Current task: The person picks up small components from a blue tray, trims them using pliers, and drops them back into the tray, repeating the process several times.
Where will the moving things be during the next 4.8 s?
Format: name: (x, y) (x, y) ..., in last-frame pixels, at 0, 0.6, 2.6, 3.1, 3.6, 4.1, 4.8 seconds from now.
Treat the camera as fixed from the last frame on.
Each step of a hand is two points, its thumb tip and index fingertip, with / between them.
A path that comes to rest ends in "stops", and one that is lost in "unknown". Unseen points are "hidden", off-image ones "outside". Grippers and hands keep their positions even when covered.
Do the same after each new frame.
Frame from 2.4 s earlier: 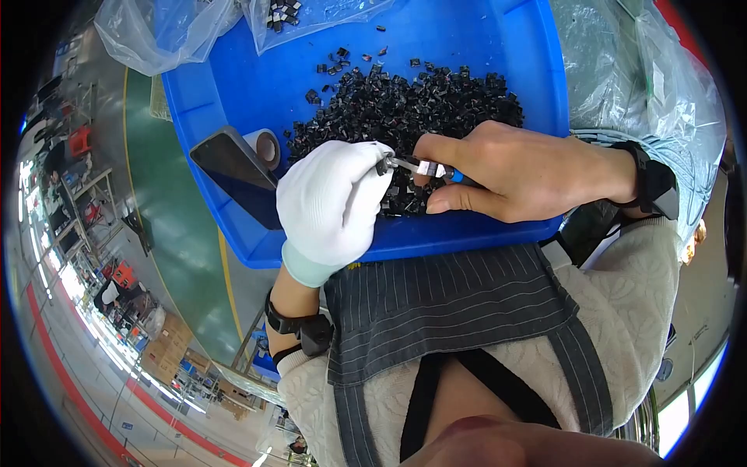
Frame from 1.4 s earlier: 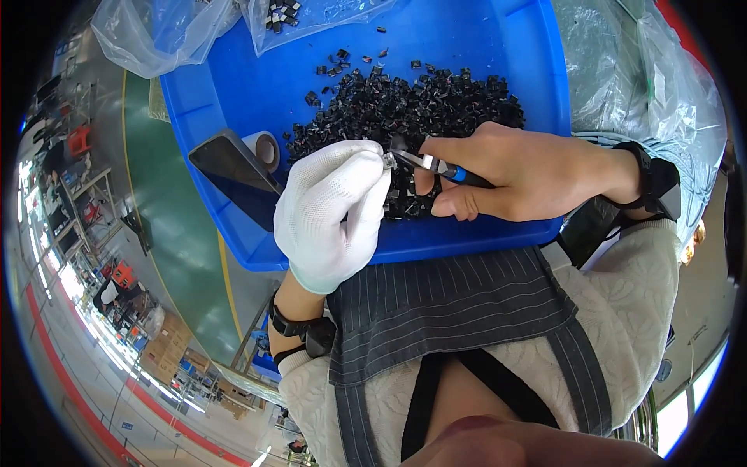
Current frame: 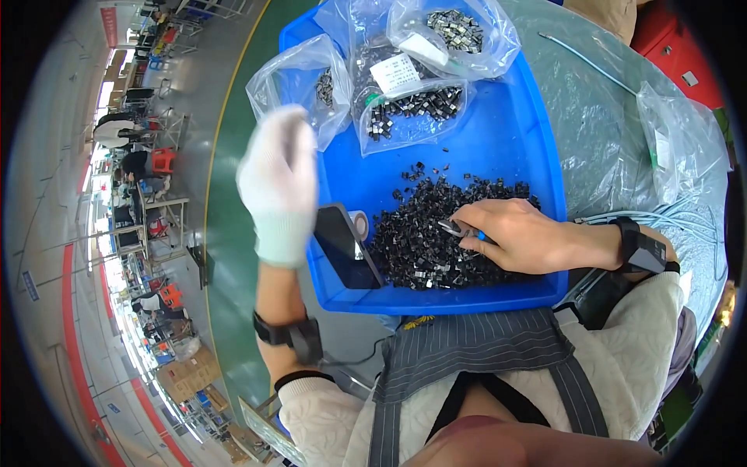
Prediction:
blue-handled cutting pliers: (472, 232) (463, 259) (536, 220) (525, 224) (519, 231) (498, 239) (487, 240)
small black and metal component: hidden hidden (496, 203) (483, 204) (461, 209) (442, 219) (446, 217)
left hand: (306, 126)/(303, 112) (383, 126)/(383, 112) (495, 220)/(494, 173) (477, 217)/(485, 177) (451, 215)/(457, 197) (434, 222)/(429, 200) (435, 223)/(433, 204)
right hand: (468, 245)/(465, 227) (461, 274)/(456, 249) (523, 235)/(504, 194) (508, 242)/(495, 202) (496, 256)/(499, 245) (481, 262)/(484, 247) (474, 265)/(483, 248)

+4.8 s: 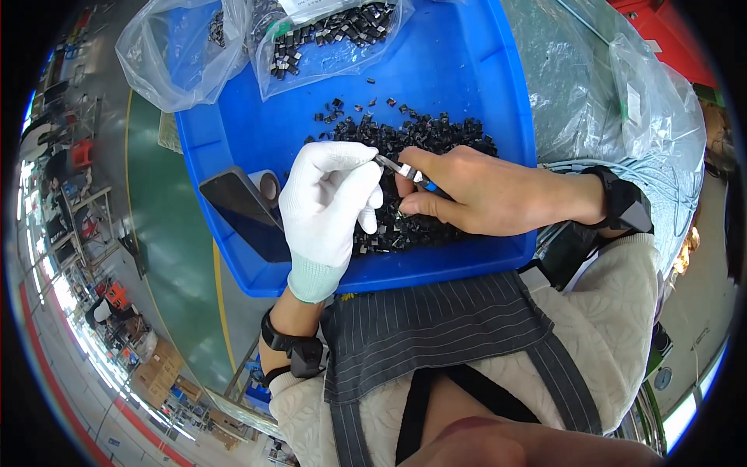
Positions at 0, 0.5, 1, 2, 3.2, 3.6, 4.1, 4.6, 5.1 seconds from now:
blue-handled cutting pliers: (423, 181) (443, 179) (448, 185) (449, 188) (447, 187) (440, 192) stops
small black and metal component: (378, 161) (398, 161) (401, 167) (391, 174) (397, 179) (385, 181) stops
left hand: (368, 168)/(363, 149) (393, 167)/(389, 150) (396, 175)/(411, 137) (382, 182)/(384, 130) (393, 183)/(394, 168) (385, 182)/(394, 176) unknown
right hand: (411, 206)/(418, 189) (425, 206)/(433, 190) (429, 214)/(420, 178) (434, 211)/(428, 199) (431, 212)/(430, 194) (427, 216)/(427, 197) (421, 218)/(428, 201) (419, 214)/(422, 193) (424, 217)/(425, 186)

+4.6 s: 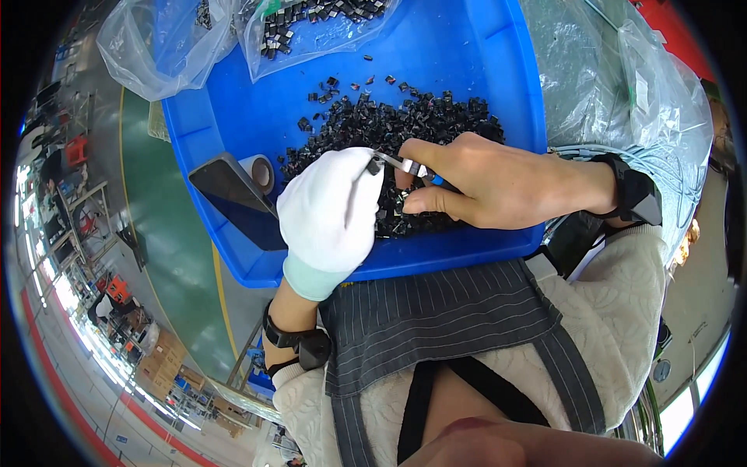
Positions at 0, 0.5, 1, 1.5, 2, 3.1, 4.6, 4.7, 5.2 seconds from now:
blue-handled cutting pliers: (430, 174) (427, 176) (432, 172) (432, 145) (439, 172) (564, 42) (441, 128) (442, 128) (451, 129)
left hand: (374, 167)/(370, 155) (373, 175)/(376, 160) (373, 173)/(369, 154) (367, 176)/(363, 158) (373, 178)/(368, 160) (375, 11)/(377, 4) (379, 141)/(364, 96) (385, 143)/(369, 98) (400, 140)/(393, 92)
right hand: (408, 205)/(412, 181) (414, 206)/(416, 173) (414, 204)/(416, 180) (413, 181)/(421, 172) (426, 202)/(425, 195) (549, 39)/(550, 20) (438, 149)/(423, 115) (440, 150)/(424, 115) (442, 159)/(425, 116)

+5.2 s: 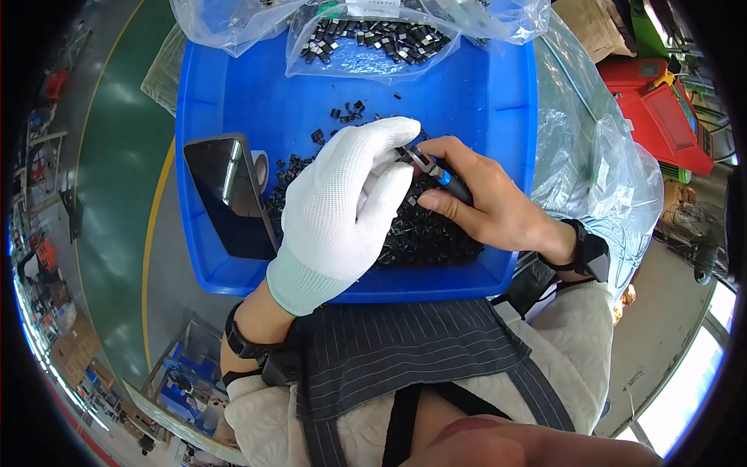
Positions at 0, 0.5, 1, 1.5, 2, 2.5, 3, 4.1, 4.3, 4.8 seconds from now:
blue-handled cutting pliers: (439, 173) (441, 176) (437, 173) (413, 186) (404, 186) (405, 193) (407, 202) (442, 193) (425, 201) (437, 192)
small black and metal component: (405, 155) (403, 155) (376, 151) (365, 156) (362, 158) (360, 167) (356, 183) hidden hidden (396, 179)
left hand: (398, 172)/(407, 126) (398, 170)/(407, 124) (377, 167)/(378, 129) (352, 166)/(349, 141) (351, 170)/(349, 144) (357, 177)/(356, 161) (362, 200)/(363, 187) (397, 200)/(392, 186) (386, 212)/(380, 197) (392, 198)/(383, 181)
right hand: (424, 199)/(418, 156) (424, 193)/(425, 161) (414, 203)/(419, 182) (400, 208)/(400, 181) (393, 211)/(394, 184) (397, 222)/(404, 200) (397, 230)/(403, 203) (429, 215)/(432, 199) (429, 217)/(430, 197) (429, 222)/(435, 205)

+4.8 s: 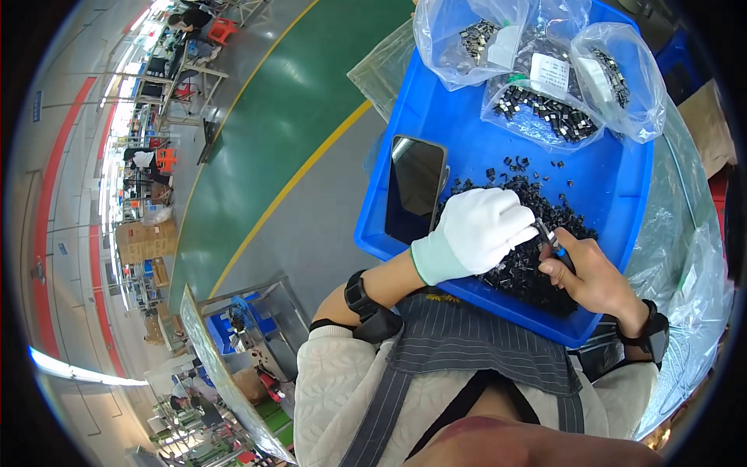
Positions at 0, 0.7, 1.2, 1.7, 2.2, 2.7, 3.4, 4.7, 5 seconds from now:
blue-handled cutting pliers: (557, 246) (537, 233) (539, 239) (537, 238) (529, 243) (521, 241) (527, 243) (526, 236) (526, 237)
small black and metal component: (536, 223) (519, 208) (513, 214) (509, 214) (506, 227) stops
left hand: (528, 235)/(527, 221) (514, 188)/(529, 201) (506, 193)/(519, 201) (502, 196)/(511, 201) (502, 208)/(506, 210) (500, 204)/(504, 210) (506, 206)/(515, 213) (498, 207)/(515, 197) (499, 209)/(515, 199)
right hand: (544, 266)/(551, 257) (533, 245)/(544, 226) (546, 248)/(546, 213) (548, 250)/(546, 208) (550, 248)/(542, 216) (541, 252)/(536, 224) (533, 256)/(537, 241) (549, 238)/(543, 207) (548, 238)/(543, 209)

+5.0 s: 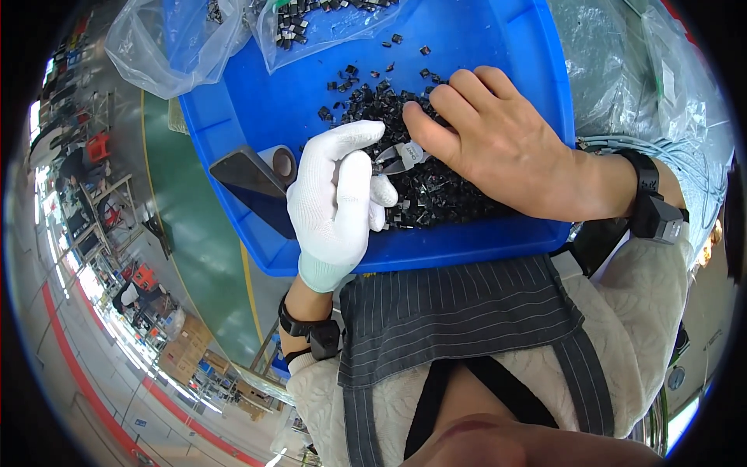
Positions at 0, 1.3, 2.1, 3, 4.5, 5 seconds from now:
blue-handled cutting pliers: (423, 153) (426, 153) (450, 160) (447, 163) (440, 164) (443, 150)
small black and metal component: (377, 168) (373, 153) (382, 159) (383, 159) (368, 162) (378, 157)
left hand: (357, 159)/(371, 128) (357, 155)/(370, 119) (375, 171)/(369, 121) (386, 171)/(400, 147) (375, 174)/(357, 165) (381, 170)/(365, 162)
right hand: (454, 131)/(418, 108) (435, 180)/(420, 149) (448, 194)/(436, 172) (444, 195)/(446, 167) (440, 192)/(439, 171) (443, 178)/(440, 161)

